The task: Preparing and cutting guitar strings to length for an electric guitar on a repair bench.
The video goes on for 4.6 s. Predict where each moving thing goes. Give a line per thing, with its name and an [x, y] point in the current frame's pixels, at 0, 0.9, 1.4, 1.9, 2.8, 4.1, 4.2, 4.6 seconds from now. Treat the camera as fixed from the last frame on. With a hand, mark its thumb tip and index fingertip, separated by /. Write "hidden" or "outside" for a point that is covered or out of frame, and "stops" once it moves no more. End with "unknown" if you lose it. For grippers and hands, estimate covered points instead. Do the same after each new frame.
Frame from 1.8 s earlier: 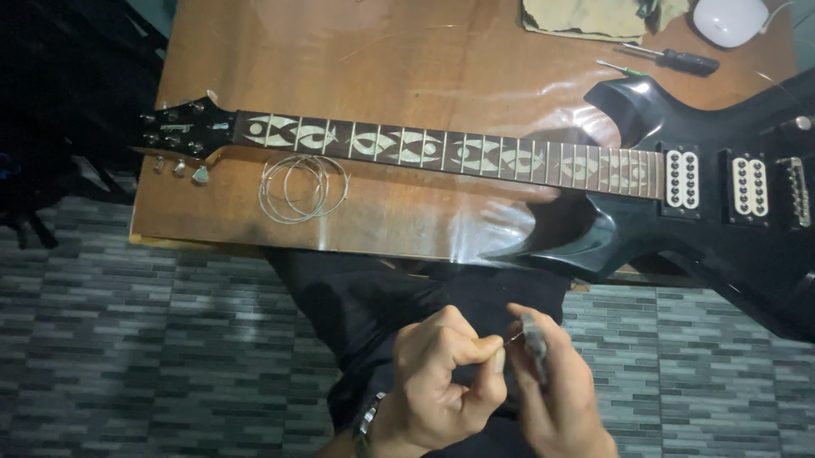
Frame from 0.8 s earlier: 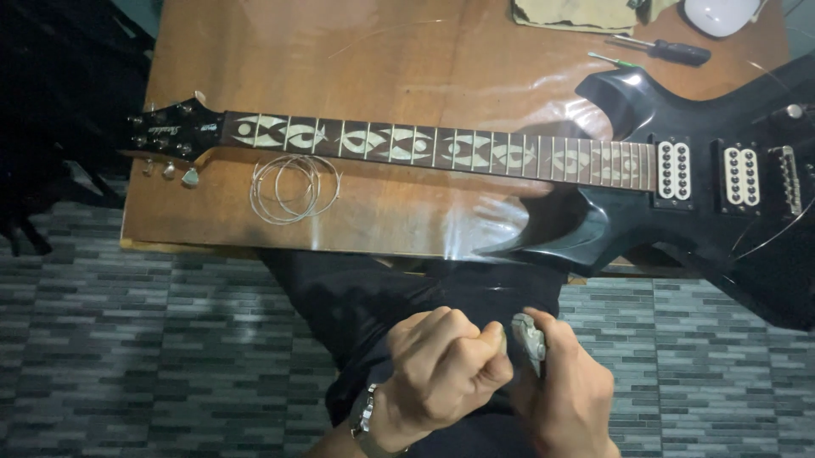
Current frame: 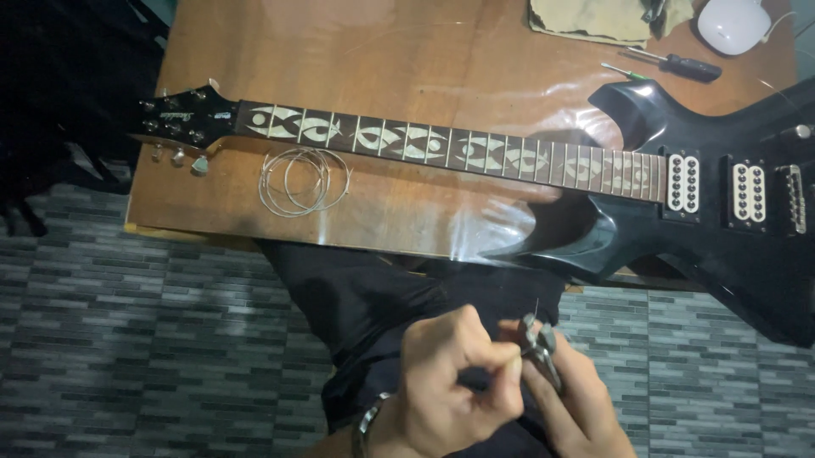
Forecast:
metal cutting pliers: [540, 352] [552, 366] [547, 366] [547, 363] [541, 345] [556, 359] [555, 359] [550, 354]
uncoiled guitar string: [525, 351] [527, 352] [527, 350] [524, 345] [525, 331] [535, 346] [534, 346] [532, 336]
left hand: [516, 356]/[511, 360] [519, 358]/[508, 359] [520, 351]/[512, 360] [512, 344]/[488, 360] [529, 334]/[516, 338] [529, 350]/[518, 345] [528, 350]/[516, 348] [529, 340]/[514, 348]
right hand: [524, 369]/[512, 330] [532, 375]/[535, 347] [530, 380]/[514, 353] [527, 372]/[514, 360] [526, 351]/[554, 329] [542, 378]/[521, 352] [542, 380]/[522, 353] [540, 368]/[543, 335]

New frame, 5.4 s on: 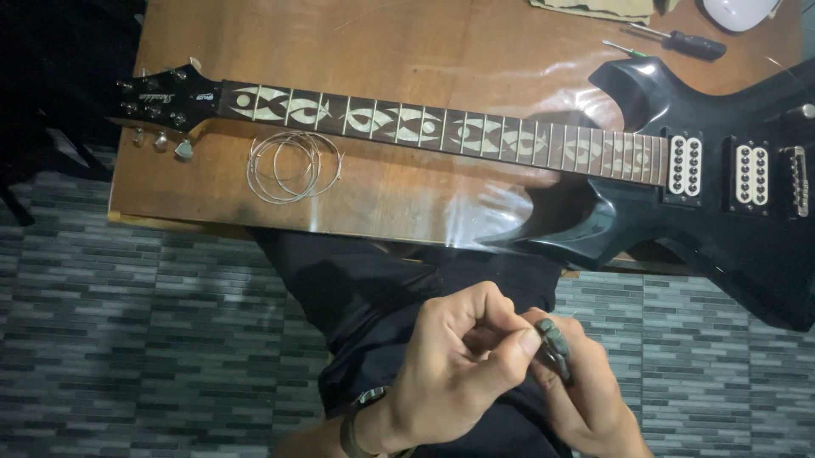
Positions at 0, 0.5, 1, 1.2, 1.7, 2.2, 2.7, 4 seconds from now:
metal cutting pliers: [555, 347] [552, 342] [560, 357] [565, 358] [570, 357] [563, 357] [566, 339] [570, 390]
uncoiled guitar string: [540, 335] [536, 324] [542, 333] [548, 334] [551, 338] [547, 342] [547, 324] [559, 394]
left hand: [533, 338]/[515, 348] [535, 333]/[515, 345] [540, 340]/[533, 341] [543, 334]/[544, 337] [544, 341]/[529, 348] [547, 351]/[531, 352] [529, 325]/[526, 337] [548, 387]/[553, 395]
right hand: [536, 363]/[532, 317] [541, 353]/[545, 359] [542, 386]/[534, 337] [545, 377]/[524, 361] [548, 373]/[520, 342] [543, 355]/[544, 327] [542, 345]/[520, 308] [543, 377]/[518, 365]

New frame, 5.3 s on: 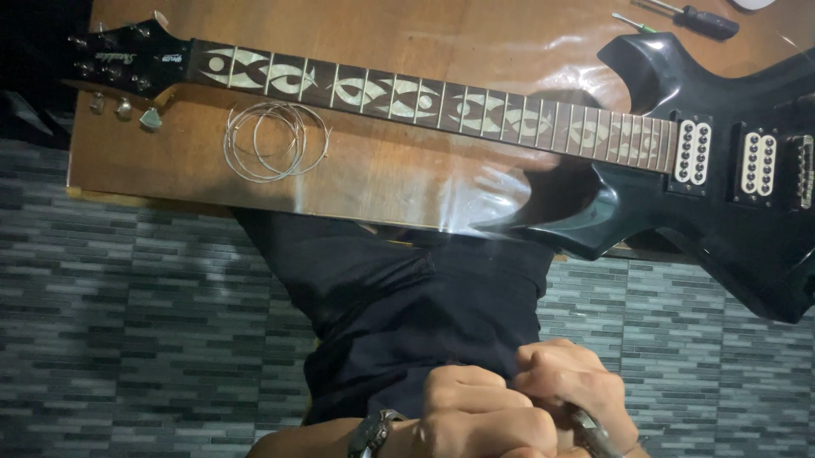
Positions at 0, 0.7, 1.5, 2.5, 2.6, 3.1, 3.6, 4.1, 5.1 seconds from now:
metal cutting pliers: [590, 433] [587, 420] [586, 423] [574, 379] [578, 387] [575, 389] [586, 387] [569, 368] [566, 355]
uncoiled guitar string: hidden [625, 418] [617, 416] [568, 383] [559, 382] [557, 383] [562, 375] [557, 358] [552, 353]
left hand: [538, 451]/outside [523, 404]/[492, 402] [500, 372]/[505, 442] [565, 398]/[559, 386] [549, 392]/[555, 376] [556, 394]/[554, 375] [538, 379]/[556, 369] [553, 364]/[554, 363] [562, 368]/[546, 349]
right hand: [554, 416]/[525, 400] [543, 399]/[515, 343] [541, 405]/[508, 354] [533, 392]/[502, 376] [544, 404]/[516, 379] [541, 392]/[517, 389] [557, 396]/[525, 353] [537, 375]/[515, 346] [548, 351]/[554, 311]

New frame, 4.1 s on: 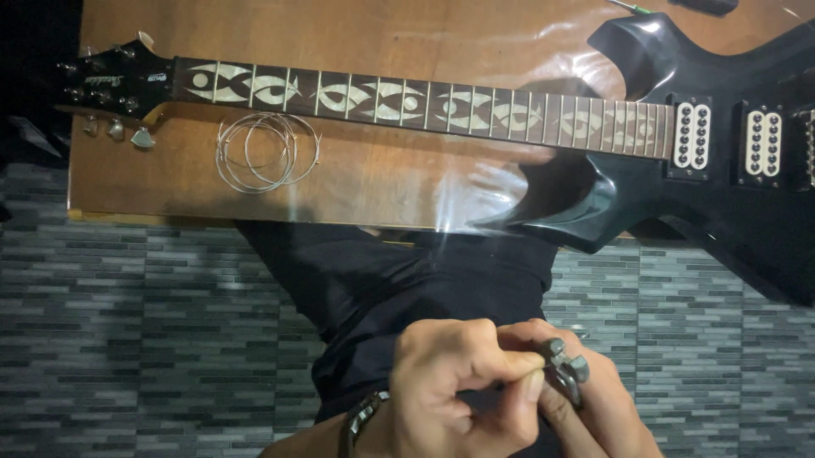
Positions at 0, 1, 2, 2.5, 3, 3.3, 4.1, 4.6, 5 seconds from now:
metal cutting pliers: [564, 370] [567, 354] [555, 340] [551, 336] [566, 330] [566, 344] [582, 355] [574, 343] [590, 320]
uncoiled guitar string: [548, 363] [547, 355] [537, 334] [533, 326] [534, 318] [539, 342] [547, 355] [544, 354] [540, 339]
left hand: [537, 373]/[539, 371] [549, 375]/[532, 356] [516, 338]/[499, 358] [515, 331]/[508, 351] [518, 330]/[505, 352] [529, 353]/[524, 361] [531, 363]/[533, 358] [531, 363]/[527, 356] [521, 362]/[519, 355]
right hand: [532, 379]/[510, 350] [549, 350]/[552, 309] [530, 351]/[519, 298] [530, 344]/[510, 312] [535, 337]/[517, 299] [539, 357]/[509, 323] [574, 387]/[550, 334] [602, 366]/[539, 378] [603, 347]/[567, 353]

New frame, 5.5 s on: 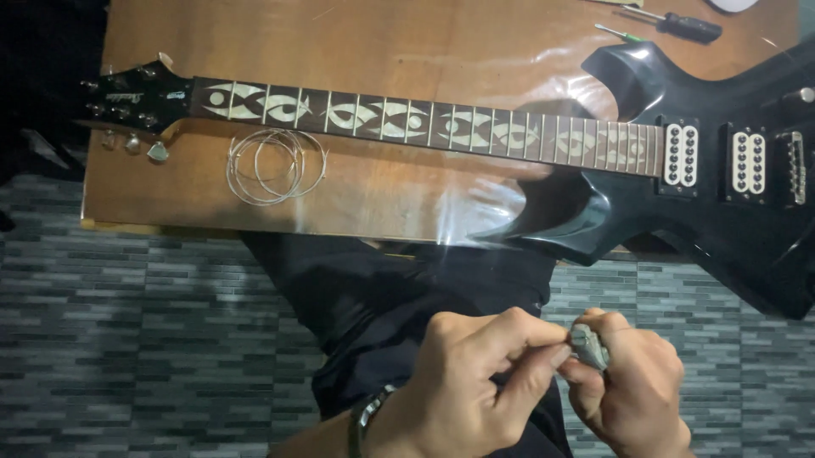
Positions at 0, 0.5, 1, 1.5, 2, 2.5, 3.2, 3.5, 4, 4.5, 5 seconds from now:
metal cutting pliers: [588, 347] [668, 289] [589, 356] [590, 352] [627, 333] [780, 284] [619, 378] [636, 392] [649, 395] [663, 369] [638, 396]
uncoiled guitar string: [569, 338] [567, 323] [577, 361] [570, 362] [588, 344] [572, 339] [586, 379] [595, 403] [593, 402] [468, 331] [439, 307]
left hand: [559, 347]/[560, 354] [550, 346]/[557, 331] [555, 370]/[570, 372] [554, 369]/[572, 372] [555, 358]/[570, 364] [530, 337]/[549, 350] [568, 386]/[563, 363] [590, 412]/[577, 391] [583, 393]/[576, 389] [562, 414]/[558, 391] [562, 363]/[567, 378]
right hand: [574, 367]/[583, 340] [625, 285]/[604, 311] [556, 352]/[527, 310] [557, 352]/[535, 335] [596, 302]/[592, 296] [725, 261]/[694, 250] [589, 389]/[559, 355] [623, 418]/[577, 376] [618, 403]/[579, 392] [634, 355]/[621, 358] [631, 430]/[572, 382]

